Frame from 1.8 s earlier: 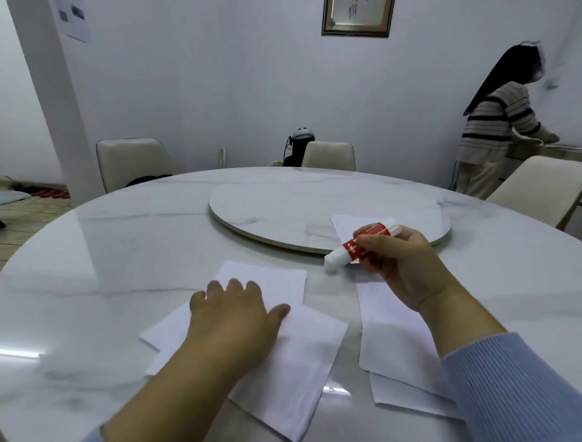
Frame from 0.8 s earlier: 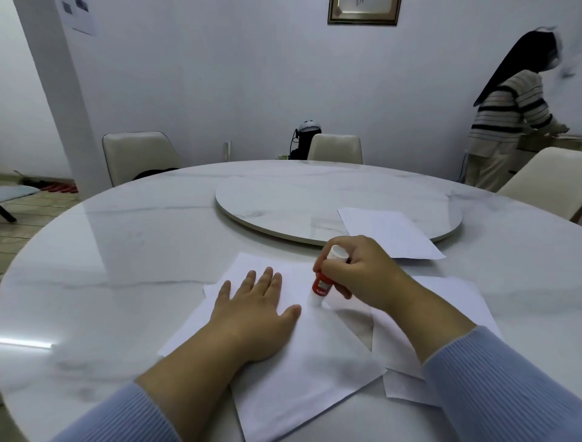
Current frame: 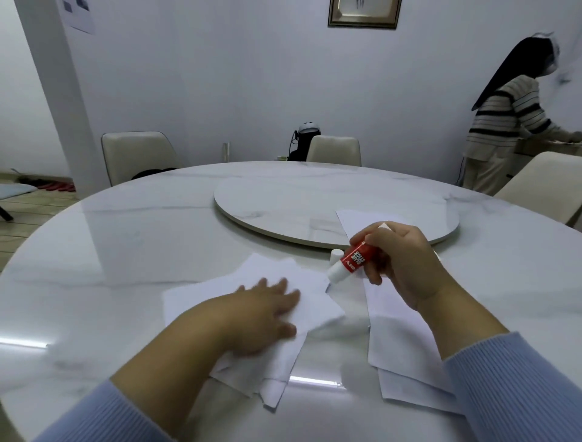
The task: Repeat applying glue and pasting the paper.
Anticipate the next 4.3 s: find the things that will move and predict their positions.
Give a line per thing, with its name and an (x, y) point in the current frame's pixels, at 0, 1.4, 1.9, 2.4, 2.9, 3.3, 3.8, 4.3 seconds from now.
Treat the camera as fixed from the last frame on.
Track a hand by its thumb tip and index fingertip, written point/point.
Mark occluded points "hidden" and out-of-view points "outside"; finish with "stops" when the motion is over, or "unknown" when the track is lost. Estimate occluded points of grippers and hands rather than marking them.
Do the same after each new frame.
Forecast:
red and white glue stick: (358, 256) (369, 251) (290, 265) (357, 321) (363, 216) (351, 246) stops
white paper sheet: (255, 310) (282, 352) (287, 352) (288, 351) (263, 340) (258, 340) stops
white paper sheet: (409, 333) (409, 333) (409, 333) (409, 333) (409, 333) (409, 333) (409, 333) (445, 336)
left hand: (293, 319)/(298, 285) (302, 300)/(284, 269) (297, 311)/(276, 275) (295, 311)/(275, 273) (285, 303)/(248, 271) (287, 310)/(247, 278) (286, 309)/(242, 280) (291, 301)/(234, 289)
right hand: (367, 239)/(351, 248) (383, 236)/(365, 242) (283, 264)/(276, 258) (350, 301)/(341, 323) (365, 228)/(377, 212) (344, 253)/(349, 237) (400, 231)/(418, 220) (441, 334)/(435, 300)

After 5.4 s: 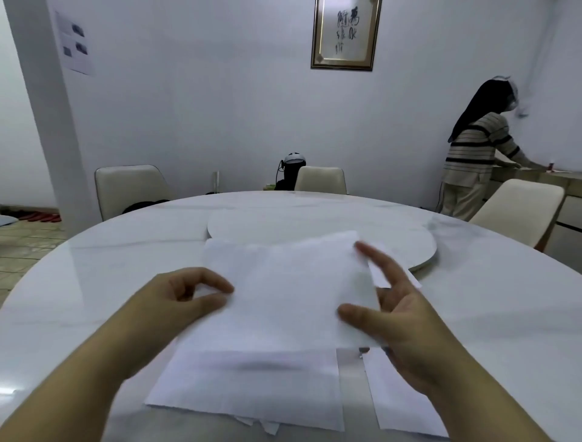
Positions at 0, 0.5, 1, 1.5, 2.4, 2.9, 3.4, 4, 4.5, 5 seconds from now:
white paper sheet: (284, 296) (258, 355) (256, 356) (255, 356) (255, 363) (260, 367) (261, 367) (270, 330) (395, 224) (362, 258)
left hand: (227, 298)/(235, 295) (200, 351)/(209, 341) (197, 351)/(211, 343) (193, 354)/(211, 344) (191, 349)/(209, 351) (249, 341)/(243, 301) (241, 343)/(210, 304) (185, 297)/(178, 284) (239, 332)/(242, 317) (237, 330)/(241, 313)
right hand: (339, 319)/(348, 245) (300, 384)/(299, 349) (299, 378)/(304, 352) (298, 379)/(304, 353) (299, 376)/(304, 345) (275, 342)/(293, 308) (284, 343)/(318, 305) (324, 290)/(328, 312) (421, 246)/(424, 231) (377, 279)/(382, 274)

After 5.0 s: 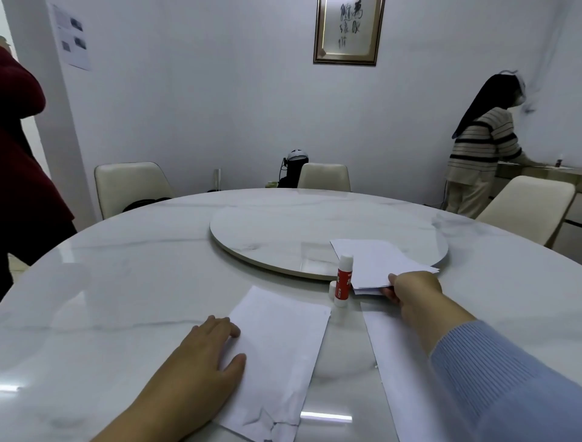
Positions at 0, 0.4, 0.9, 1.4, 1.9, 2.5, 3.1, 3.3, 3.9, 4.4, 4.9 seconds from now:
red and white glue stick: (344, 281) (344, 281) (349, 261) (334, 277) (318, 305) (385, 260) (329, 278) (326, 289) (341, 331) (380, 327) (349, 288)
white paper sheet with torn corner: (268, 357) (268, 359) (247, 364) (246, 360) (249, 362) (261, 373) (305, 389) (306, 388) (300, 384) (265, 381) (272, 372)
white paper sheet: (380, 262) (386, 277) stops
left hand: (244, 338)/(248, 320) (274, 353)/(257, 305) (245, 336)/(260, 303) (306, 343)/(294, 304) (301, 337)/(295, 304) (294, 324)/(282, 295) (320, 352)/(306, 308) (316, 351)/(299, 308) (312, 346)/(295, 305) (286, 350)/(302, 313) (325, 351)/(316, 310)
right hand: (389, 281)/(394, 277) (372, 277)/(399, 268) (343, 262)/(343, 266) (328, 269)/(329, 271) (312, 300)/(317, 304) (385, 247)/(384, 250) (326, 278)/(324, 269) (322, 288)/(320, 281) (338, 329)/(329, 326) (389, 320)/(366, 321) (350, 289)/(344, 283)

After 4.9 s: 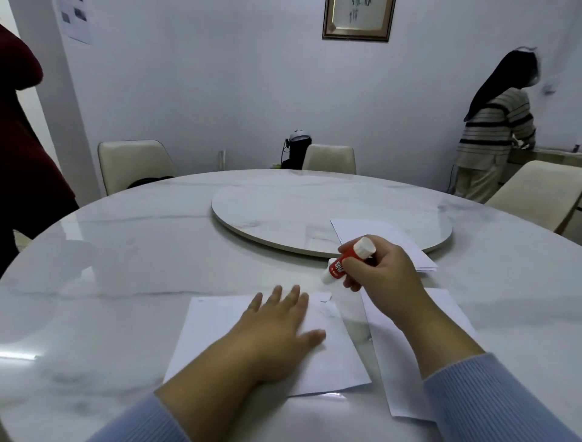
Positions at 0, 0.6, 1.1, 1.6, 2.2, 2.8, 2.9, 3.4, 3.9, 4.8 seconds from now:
red and white glue stick: (346, 262) (334, 287) (337, 291) (366, 289) (323, 270) (345, 315) (357, 333) (374, 268) (333, 267) (362, 238)
white paper sheet with torn corner: (268, 342) (260, 336) (260, 335) (256, 335) (288, 357) (289, 354) (289, 355) (278, 352) (252, 334) (263, 338)
left hand: (320, 322)/(313, 284) (315, 321)/(306, 283) (313, 321)/(304, 283) (307, 332)/(320, 289) (310, 321)/(300, 280) (308, 320)/(298, 280) (308, 321)/(297, 281) (300, 325)/(304, 287) (310, 330)/(294, 287) (321, 343)/(319, 287)
right hand: (347, 263)/(341, 257) (329, 294)/(323, 285) (333, 295)/(326, 291) (374, 286)/(355, 283) (317, 270)/(314, 264) (341, 308)/(331, 309) (353, 330)/(347, 332) (377, 266)/(368, 262) (328, 271)/(323, 261) (345, 251)/(371, 239)

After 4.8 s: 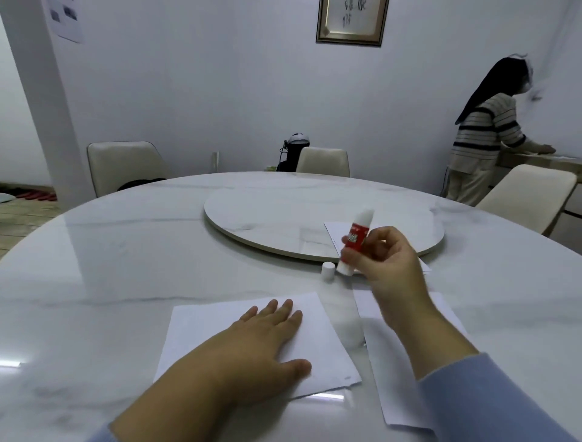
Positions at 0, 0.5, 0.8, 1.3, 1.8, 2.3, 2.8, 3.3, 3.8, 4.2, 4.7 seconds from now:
red and white glue stick: (356, 242) (307, 254) (313, 258) stops
white paper sheet with torn corner: (255, 346) (260, 349) (268, 347) stops
white paper sheet: (405, 355) (405, 355) (405, 355) (449, 386) (494, 348) (321, 294) (282, 338) (274, 351) stops
left hand: (315, 350)/(312, 293) (319, 364)/(322, 299) (322, 360)/(323, 297) (325, 358)/(334, 303) (262, 279)/(276, 276) (272, 292)/(277, 267) (219, 326)/(221, 324) (210, 338)/(213, 338) (205, 331)/(212, 336) (206, 334)/(212, 337) (207, 337)/(213, 340)
right hand: (338, 256)/(365, 244) (300, 266)/(320, 249) (328, 244)/(363, 236) (427, 368)/(401, 285) (495, 289)/(488, 268) (371, 267)/(388, 238) (330, 338)/(330, 320) (318, 345)/(319, 328) (316, 337)/(319, 327) stops

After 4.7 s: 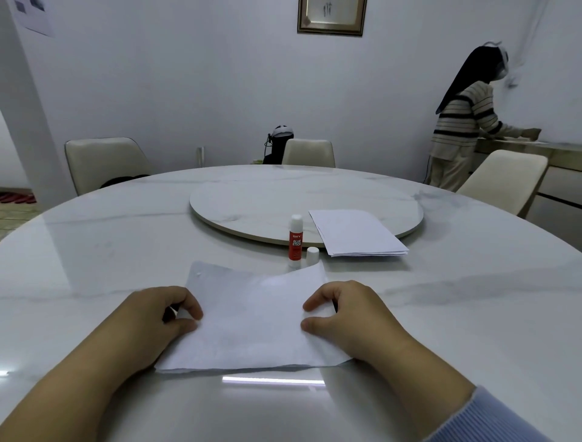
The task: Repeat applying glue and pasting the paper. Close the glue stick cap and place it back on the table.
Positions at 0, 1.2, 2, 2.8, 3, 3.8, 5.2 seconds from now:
white paper sheet: (356, 231) (356, 231) (420, 195) (269, 292) (268, 314) (267, 312) (278, 329)
white paper sheet: (255, 318) (277, 323) (264, 363) (264, 363) (264, 363) hidden hidden
left hand: (196, 321)/(201, 322) (238, 300)/(229, 268) (267, 309)/(251, 268) (200, 269)/(198, 243) (207, 283)/(206, 256) (204, 310)/(210, 297) (254, 249)/(232, 237)
right hand: (299, 315)/(302, 304) (332, 303)/(343, 275) (430, 204)/(434, 202) (338, 268)/(345, 247) (333, 303)/(332, 270) (330, 307)/(323, 299) (348, 262)/(357, 254)

